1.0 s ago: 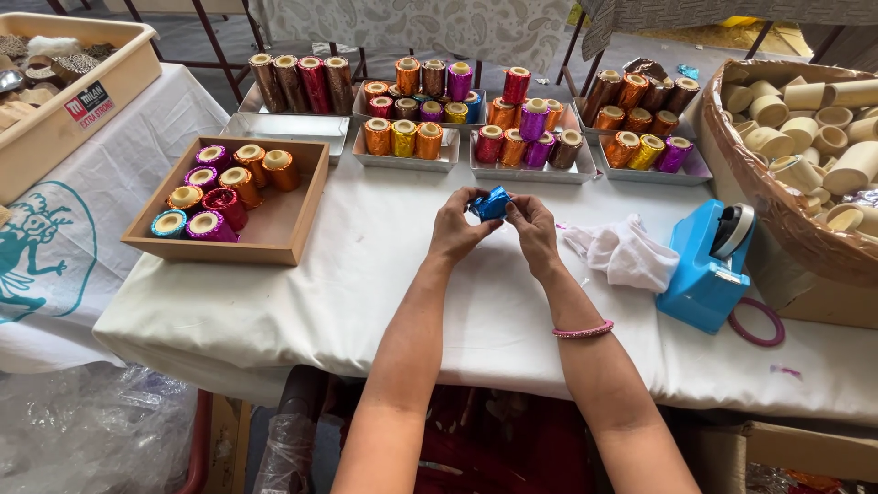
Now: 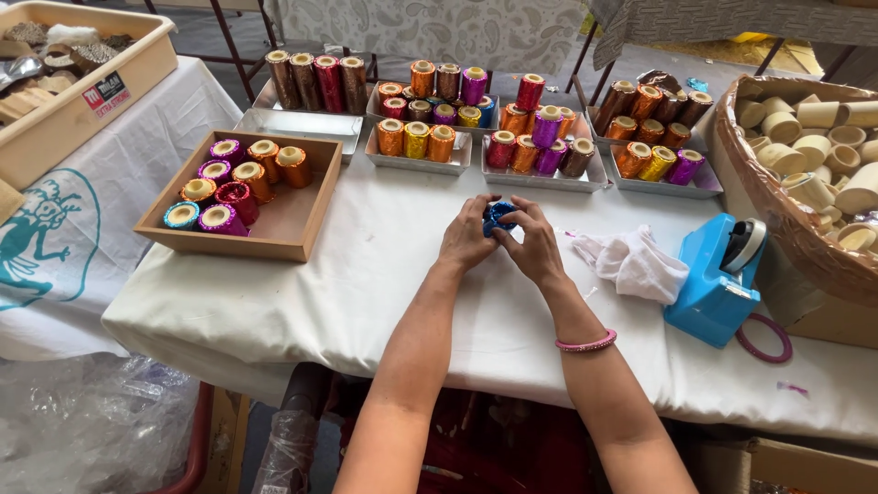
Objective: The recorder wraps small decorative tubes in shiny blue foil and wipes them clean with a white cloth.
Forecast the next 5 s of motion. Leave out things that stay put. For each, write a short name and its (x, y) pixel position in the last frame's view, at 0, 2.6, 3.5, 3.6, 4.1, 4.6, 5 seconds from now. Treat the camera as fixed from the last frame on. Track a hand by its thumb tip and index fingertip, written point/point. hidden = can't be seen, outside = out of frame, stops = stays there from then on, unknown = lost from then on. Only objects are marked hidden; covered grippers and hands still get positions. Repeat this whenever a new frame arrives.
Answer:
small beige tube insert: hidden hidden hidden hidden (584, 145) (519, 205) (520, 206)
left hand: (501, 234)/(496, 199) (516, 233)/(502, 207) (517, 234)/(510, 212) (518, 234)/(508, 215) (520, 229)/(510, 213) (519, 227)/(502, 198) (520, 226)/(508, 201)

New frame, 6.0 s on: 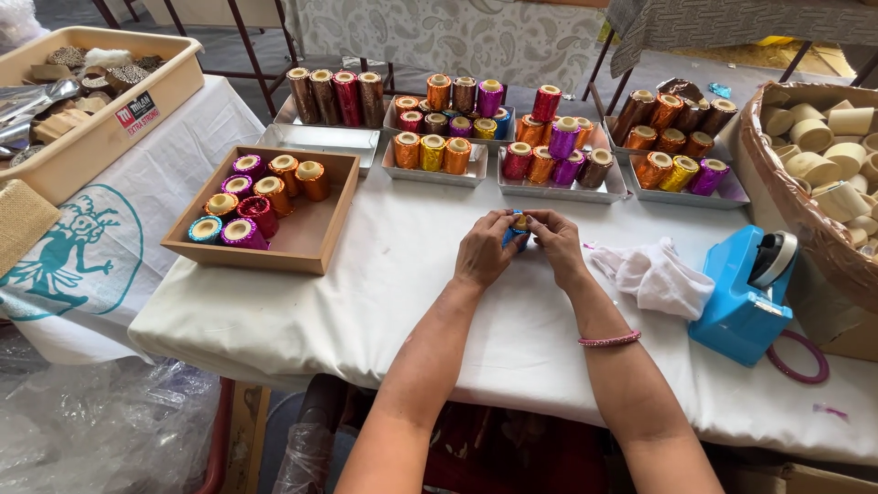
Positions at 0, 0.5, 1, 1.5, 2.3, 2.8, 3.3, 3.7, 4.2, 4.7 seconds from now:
blue foil-wrapped tube: (514, 232) (513, 234) (374, 165) (309, 174) (319, 173) stops
small beige tube insert: (520, 221) (514, 222) (374, 159) (298, 165) (318, 165) stops
left hand: (523, 236)/(513, 217) (523, 238)/(510, 211) (394, 163)/(363, 144) (321, 171)/(292, 156) (315, 187)/(304, 159) (314, 181)/(311, 162) (318, 177)/(319, 164) (312, 179)/(319, 168) (311, 184)/(316, 178) (322, 182)/(310, 176)
right hand: (529, 219)/(523, 215) (527, 220)/(521, 216) (507, 234)/(516, 212) (501, 241)/(509, 220) (502, 244)/(506, 231) (501, 245)/(504, 234) stops

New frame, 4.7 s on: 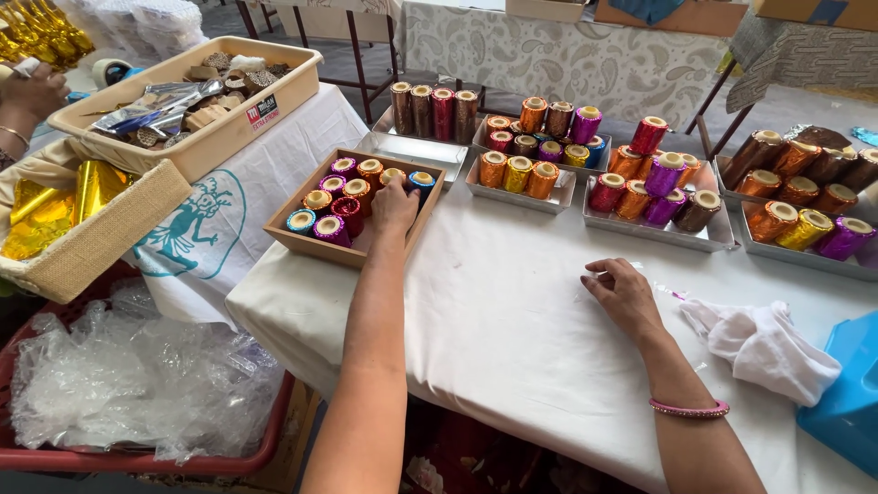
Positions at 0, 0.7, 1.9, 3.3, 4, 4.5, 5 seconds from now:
left hand: (417, 193)/(407, 186) (424, 190)/(402, 173) (412, 186)/(420, 180) (361, 188)/(364, 169) (360, 182)/(369, 160) (437, 209)/(409, 194) (758, 304)/(783, 245)

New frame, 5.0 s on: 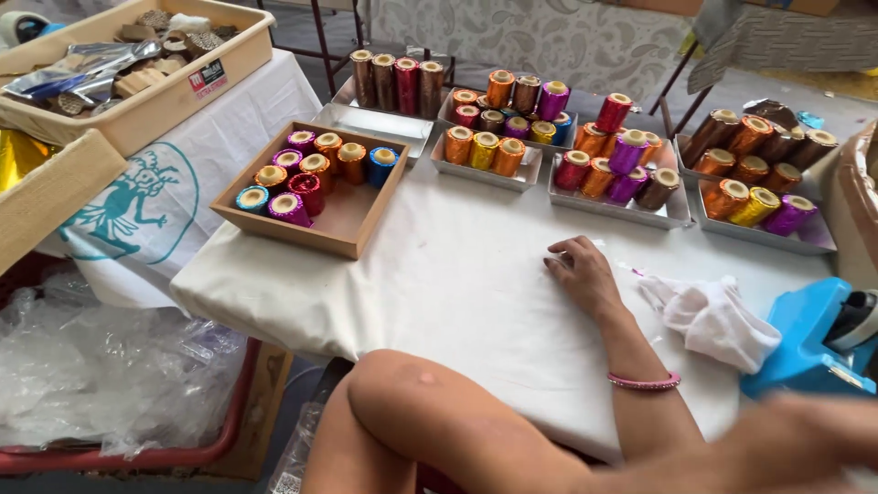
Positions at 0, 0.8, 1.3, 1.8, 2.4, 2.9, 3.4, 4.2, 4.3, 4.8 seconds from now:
white cloth: (711, 317) (711, 317) (711, 317) (711, 317) (711, 317) (711, 317) (711, 317) (643, 260) (617, 229) (588, 232)
plain beige tube: hidden hidden hidden hidden hidden hidden outside (560, 226) (564, 231) (555, 235)
left hand: (725, 301)/(755, 243) (594, 175)/(547, 149) (553, 227)/(530, 207) (549, 234)/(535, 216) (551, 238)/(540, 222) (555, 249)/(542, 235) (571, 252)/(563, 240) (561, 215)/(557, 209) (563, 218)/(553, 213) (565, 243)/(548, 217)
right hand: (549, 262)/(551, 250) (579, 250)/(591, 236) outside outside outside outside outside (648, 269)/(658, 248) (613, 240)/(625, 215) (587, 238)/(594, 223)

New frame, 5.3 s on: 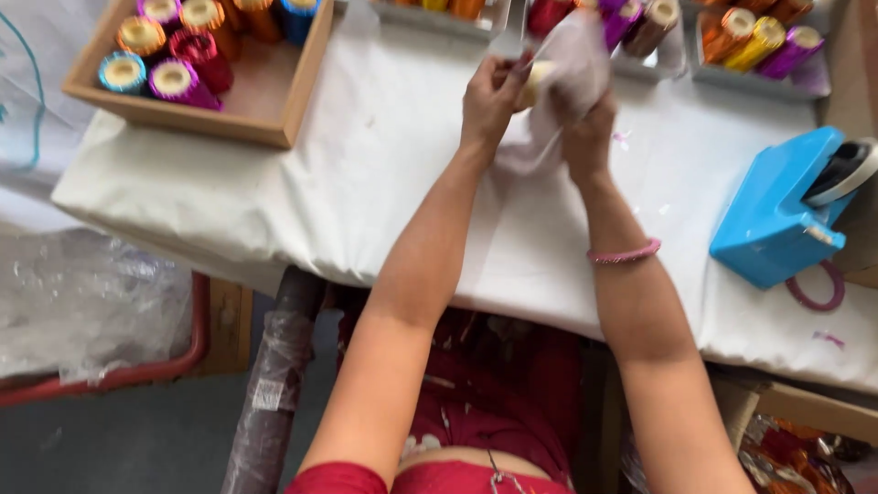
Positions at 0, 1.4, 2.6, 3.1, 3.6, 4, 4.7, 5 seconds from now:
white cloth: (565, 85) (601, 55) (566, 129) (570, 116) (564, 130) (569, 124) (578, 129) (562, 130)
plain beige tube: (534, 84) (555, 60) (557, 88) (556, 83) (537, 76) (535, 82) (560, 72) (530, 77)
left hand: (528, 70)/(522, 68) (554, 62)/(546, 50) (542, 53)/(551, 59) (550, 62)/(544, 51) (527, 49)/(529, 62) (515, 45)/(529, 69) (554, 67)/(547, 49) (514, 46)/(514, 65)
right hand: (552, 92)/(568, 71) (583, 64)/(614, 38) (576, 101)/(570, 65) (582, 98)/(595, 62) (546, 108)/(560, 97) (567, 107)/(569, 88) (571, 93)/(592, 56) (556, 108)/(569, 79)

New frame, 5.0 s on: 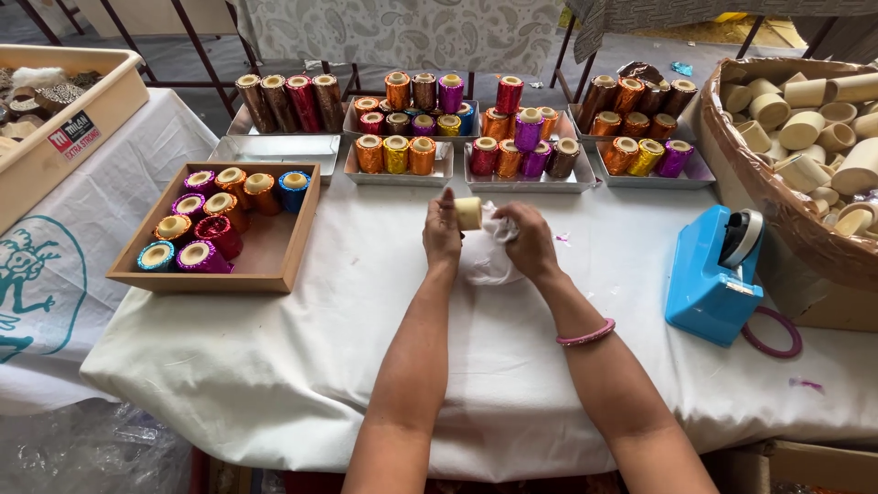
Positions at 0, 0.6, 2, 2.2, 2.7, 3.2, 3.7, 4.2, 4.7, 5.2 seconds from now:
white cloth: (494, 247) (502, 247) (511, 243) (510, 245) (498, 249) (511, 236) (509, 250) (512, 258) (524, 217) (524, 247)
plain beige tube: (468, 213) (492, 225) (501, 217) (491, 218) (486, 223) (480, 202) (506, 221) (501, 223) (484, 211) (519, 229)
left hand: (449, 195)/(455, 206) (487, 205)/(486, 208) (511, 236)/(499, 217) (503, 233)/(485, 200) (496, 225)/(491, 203) (494, 210)/(469, 183) (514, 238)/(503, 206) (513, 235)/(503, 204) (469, 197)/(481, 211) (511, 244)/(520, 220)
right hand: (492, 232)/(495, 210) (505, 208)/(497, 201) (522, 191)/(509, 198) (508, 201)/(502, 198) (489, 212)/(495, 191) (532, 210)/(538, 193) (531, 195)/(520, 196) (505, 208)/(516, 202) (532, 193)/(549, 184) (539, 193)/(539, 201)

